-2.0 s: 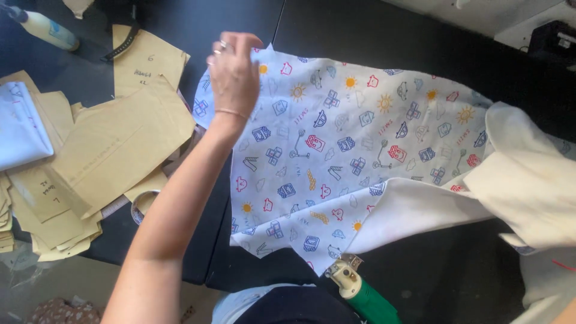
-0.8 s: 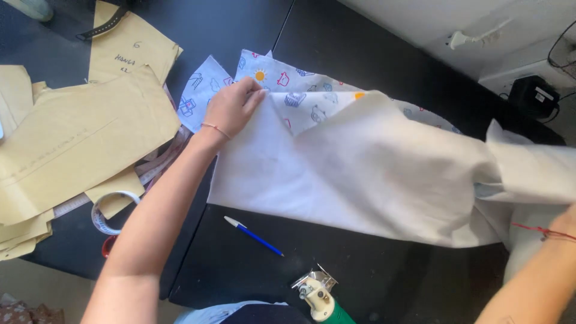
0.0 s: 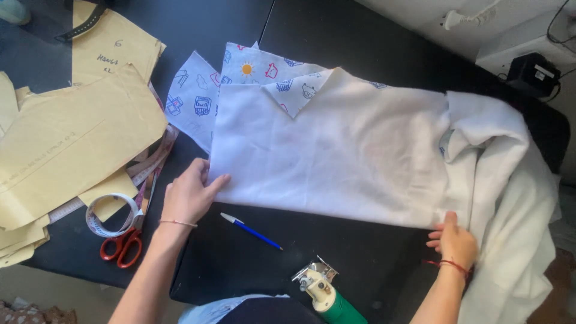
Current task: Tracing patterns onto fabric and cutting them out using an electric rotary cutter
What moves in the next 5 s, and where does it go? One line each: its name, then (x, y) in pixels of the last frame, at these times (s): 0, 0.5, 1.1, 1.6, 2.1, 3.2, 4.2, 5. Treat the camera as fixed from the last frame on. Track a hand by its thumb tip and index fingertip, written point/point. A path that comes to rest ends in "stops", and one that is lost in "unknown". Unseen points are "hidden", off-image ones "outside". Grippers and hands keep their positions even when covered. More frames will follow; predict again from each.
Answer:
large white printed fabric: (360, 157) (365, 174) (368, 167) (385, 188) stops
blue pen with white cap: (252, 232) (252, 232) (252, 232) (252, 232) (223, 262) (220, 292) (371, 252) (373, 230)
large brown sleeve pattern marked 6: (112, 50) (112, 50) (112, 50) (112, 50) (112, 50) (120, 45) (294, 119) (308, 167)
left hand: (226, 176)/(208, 180) (225, 212)/(210, 196) (321, 188)/(338, 147) (298, 201)/(291, 166) (126, 244)/(118, 231) (106, 119)/(112, 113) (271, 209)/(279, 204) (249, 175)/(244, 151)
right hand: (453, 213)/(431, 230) (461, 238)/(456, 242) (350, 149)/(351, 131) (300, 185)/(311, 159) (246, 252)/(249, 243) (238, 272)/(236, 267) (358, 231)/(368, 231) (348, 226)/(361, 219)

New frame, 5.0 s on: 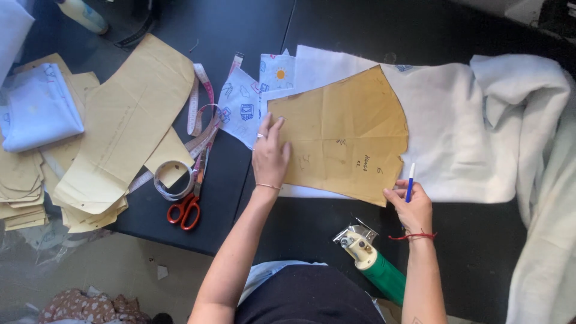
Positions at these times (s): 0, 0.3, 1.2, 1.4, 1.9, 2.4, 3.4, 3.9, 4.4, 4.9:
blue pen with white cap: (410, 184) (409, 186) (399, 184) (399, 187) (401, 183) (402, 182) (520, 277) (478, 261) (426, 240) (358, 214)
large brown sleeve pattern marked 6: (342, 137) (342, 134) (338, 133) (340, 133) (344, 131) (345, 133) (500, 186) (475, 184) (450, 181) (467, 216)
small tan sleeve pattern marked L: hidden hidden hidden hidden hidden (45, 184) (83, 159) (82, 157) (87, 156) (57, 176)
long curved tan pattern piece: (131, 121) (131, 121) (131, 121) (131, 121) (131, 121) (136, 115) (150, 90) stops
left hand: (288, 146)/(283, 123) (275, 121)/(277, 107) (272, 151)/(274, 132) (259, 175)/(255, 154) (168, 184)/(164, 177) (107, 200)/(99, 191) (104, 169)/(59, 177) (99, 170)/(59, 182) (89, 174)/(76, 178) (103, 221)/(89, 214)
right hand: (386, 191)/(398, 185) (383, 189)/(395, 185) (376, 187)/(387, 186) (377, 186)/(387, 187) (381, 181)/(390, 187) (382, 180)/(390, 186) (523, 263)/(530, 264) unknown

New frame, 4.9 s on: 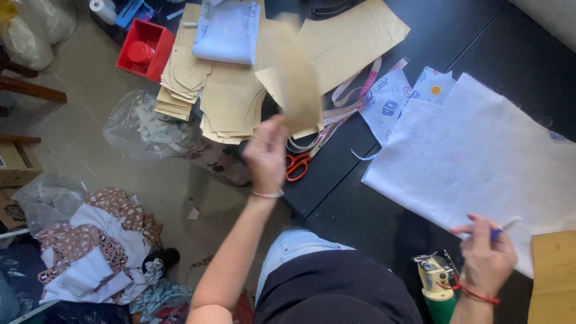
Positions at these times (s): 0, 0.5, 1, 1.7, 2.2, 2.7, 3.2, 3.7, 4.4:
large white printed fabric: (486, 167) (486, 167) (486, 167) (486, 167) (486, 167) (486, 167) (486, 167) (521, 173) (512, 175)
blue pen with white cap: (495, 233) (436, 215) (484, 226) (494, 183) (492, 182) (498, 185) outside outside outside
small tan sleeve pattern marked L: (297, 76) (400, 211) (518, 110) (461, 155) (449, 157) (454, 158) outside outside outside
small printed fabric scrap: (386, 104) (386, 104) (386, 104) (386, 104) (386, 104) (395, 97) (385, 93) (371, 93) (371, 93)
left hand: (284, 129)/(283, 118) (393, 228)/(383, 219) (451, 150)/(436, 144) (419, 183)/(419, 169) (385, 155)/(389, 142) (388, 126)/(387, 121) (356, 115)/(375, 102) (437, 117)/(436, 96) (463, 110)/(447, 105)
right hand: (479, 216)/(471, 216) (418, 215)/(422, 205) (469, 212)/(463, 212) (478, 182)/(485, 180) (477, 180)/(481, 177) (483, 184)/(485, 181) outside outside outside

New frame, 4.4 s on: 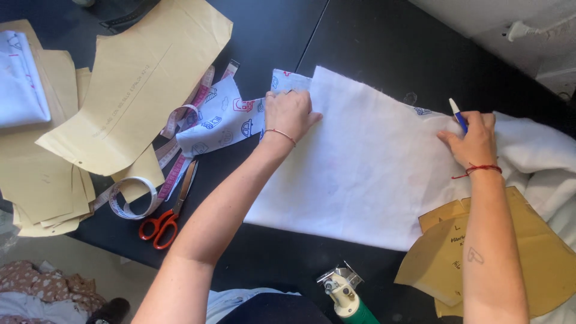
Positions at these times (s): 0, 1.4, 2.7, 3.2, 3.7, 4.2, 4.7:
large white printed fabric: (387, 167) (370, 165) (381, 146) (385, 144) (384, 150) (369, 164) (377, 169)
blue pen with white cap: (460, 119) (506, 154) (429, 230) (422, 213) (405, 214) (429, 243) (397, 225)
small printed fabric scrap: (220, 119) (220, 119) (220, 119) (220, 119) (220, 119) (220, 119) (218, 107)
left hand: (321, 115)/(304, 113) (319, 131)/(324, 92) (255, 201)/(244, 185) (253, 205)/(243, 191) (248, 206)/(243, 203) (262, 245)/(254, 239) (247, 142)/(236, 115)
right hand: (440, 134)/(460, 117) (500, 147)/(498, 147) (417, 225)/(404, 241) (410, 214)/(411, 223) (402, 218)/(406, 221) (426, 245)/(425, 244) (386, 223)/(397, 213)

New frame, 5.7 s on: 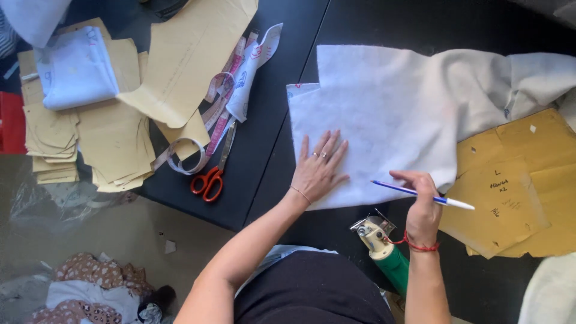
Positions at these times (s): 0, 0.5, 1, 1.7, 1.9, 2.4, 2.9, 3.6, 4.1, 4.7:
blue pen with white cap: (421, 194) (337, 209) (150, 189) (31, 143) (38, 143) (43, 165) (46, 171) (314, 168) (164, 142) (117, 151)
rectangular tan pattern strip: hidden hidden hidden hidden hidden (40, 140) (36, 140) (307, 146) (160, 109) (119, 120)
stack of tan paper patterns: (51, 133) (51, 133) (47, 125) (39, 108) (52, 114) (63, 115) (63, 117) (63, 117) (67, 122) (34, 120)
left hand: (351, 174)/(348, 140) (234, 234)/(238, 226) (29, 174)/(38, 173) (14, 173)/(15, 169) (21, 180)/(28, 173) (20, 169)/(25, 167) outside (109, 197)/(102, 183) (64, 166)/(52, 163) (49, 151)/(21, 132)
right hand: (421, 176)/(394, 170) (302, 206)/(315, 211) (122, 198)/(125, 191) outside/(21, 117) (11, 138)/(25, 120) (31, 171)/(22, 141) (4, 162)/(17, 145) (319, 168)/(322, 148) (162, 138)/(161, 115) (115, 147)/(119, 144)

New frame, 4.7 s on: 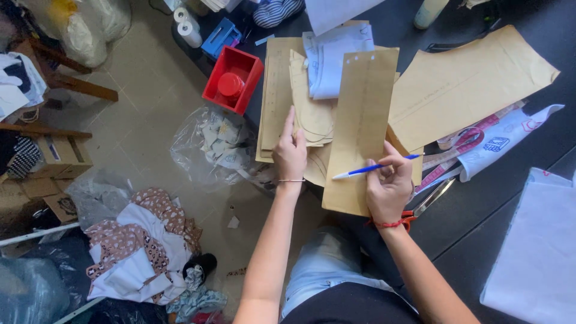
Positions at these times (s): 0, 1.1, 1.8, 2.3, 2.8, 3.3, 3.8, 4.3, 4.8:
blue pen with white cap: (373, 167) (407, 214) (554, 298) (511, 267) (309, 137) (328, 137) (333, 137) (293, 134) (277, 143)
rectangular tan pattern strip: (362, 131) (307, 112) (307, 112) (307, 112) hidden hidden hidden hidden hidden
short rectangular tan pattern strip: hidden (371, 139) (539, 268) (504, 228) (303, 105) (331, 112) (335, 98) hidden hidden
rectangular tan pattern strip with lettering: hidden hidden hidden hidden (264, 113) (264, 113) (270, 103) (269, 101) (219, 85)
stack of tan paper patterns: (292, 99) (305, 116) (290, 106) (280, 105) (284, 102) (310, 97) (310, 100) (297, 78) (280, 91)
left hand: (298, 134)/(291, 110) (354, 187)/(335, 178) (291, 158)/(267, 147) (278, 146)/(261, 141) (277, 145)/(275, 126) (313, 153)/(317, 140) (260, 145)/(254, 147) (247, 134)/(244, 125) (206, 145)/(196, 133)
right hand: (371, 162)/(383, 163) (386, 205)/(403, 196) (544, 290)/(558, 291) (495, 255)/(521, 257) (295, 135)/(312, 130) (319, 130)/(333, 120) (324, 132)/(330, 113) (293, 137)/(300, 100) (262, 143)/(276, 114)

